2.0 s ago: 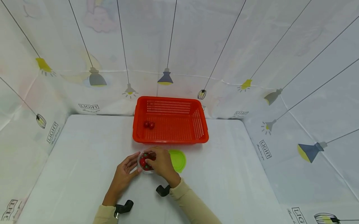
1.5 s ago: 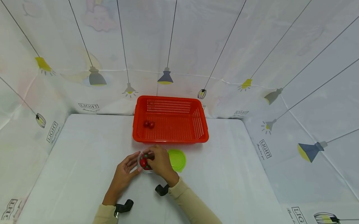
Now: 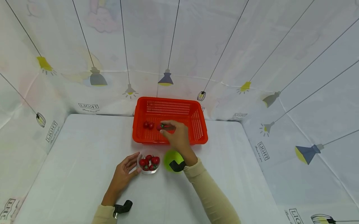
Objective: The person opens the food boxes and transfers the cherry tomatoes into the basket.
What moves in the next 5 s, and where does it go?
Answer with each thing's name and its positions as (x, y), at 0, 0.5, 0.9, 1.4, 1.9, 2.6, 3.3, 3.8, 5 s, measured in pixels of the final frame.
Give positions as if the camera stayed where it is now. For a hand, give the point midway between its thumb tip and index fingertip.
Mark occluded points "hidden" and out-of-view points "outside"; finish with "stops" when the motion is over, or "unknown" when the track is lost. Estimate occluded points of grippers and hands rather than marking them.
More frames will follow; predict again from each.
red cherry tomato: (160, 127) (159, 119) (157, 117) (157, 117) (156, 121) (156, 126) stops
right hand: (165, 126) (164, 119) (162, 118) (161, 116) (161, 119) (162, 123) (164, 118) (162, 109) (152, 151)

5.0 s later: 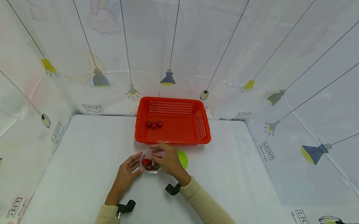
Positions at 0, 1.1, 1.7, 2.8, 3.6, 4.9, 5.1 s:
red cherry tomato: (145, 162) (145, 163) (148, 158) (161, 130) (164, 117) (166, 123) (166, 124)
right hand: (154, 151) (149, 161) (153, 157) (165, 130) (169, 118) (172, 121) (171, 122)

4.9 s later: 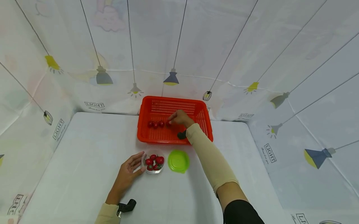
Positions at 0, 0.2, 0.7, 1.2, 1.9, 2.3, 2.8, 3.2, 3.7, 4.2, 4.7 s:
right hand: (174, 121) (173, 122) (174, 120) (177, 116) (170, 122) (169, 134) (166, 148) (163, 156) (161, 160) (160, 161) (162, 154)

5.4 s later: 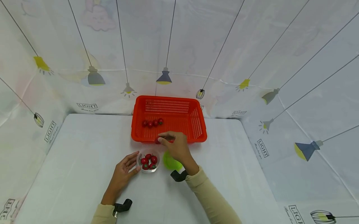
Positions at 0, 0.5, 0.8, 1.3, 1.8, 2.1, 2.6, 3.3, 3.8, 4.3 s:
red cherry tomato: (159, 140) (164, 127) (165, 122) (164, 120) (164, 117) (166, 118) (166, 122) stops
right hand: (163, 137) (170, 124) (171, 119) (170, 118) (169, 115) (170, 115) (171, 118) (170, 121) (172, 115) (170, 112)

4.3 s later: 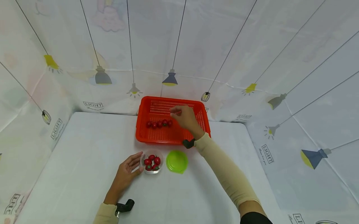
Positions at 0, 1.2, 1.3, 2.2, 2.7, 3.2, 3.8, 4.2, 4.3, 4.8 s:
red cherry tomato: (148, 167) (148, 167) (148, 167) (148, 167) hidden hidden hidden hidden hidden (158, 164)
right hand: (175, 113) (163, 153) (162, 155) (154, 162) (151, 163) (151, 162) (153, 159) (153, 162) (152, 163) (156, 164)

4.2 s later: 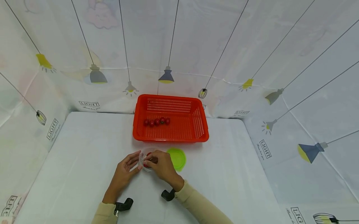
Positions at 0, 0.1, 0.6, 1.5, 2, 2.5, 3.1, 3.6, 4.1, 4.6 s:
red cherry tomato: hidden hidden (156, 162) (163, 138) (168, 124) (172, 116) (172, 112) (173, 115) (174, 120) (173, 123)
right hand: (150, 160) (150, 161) (153, 162) (168, 137) (172, 124) (176, 116) (177, 112) (178, 114) (179, 118) (177, 121)

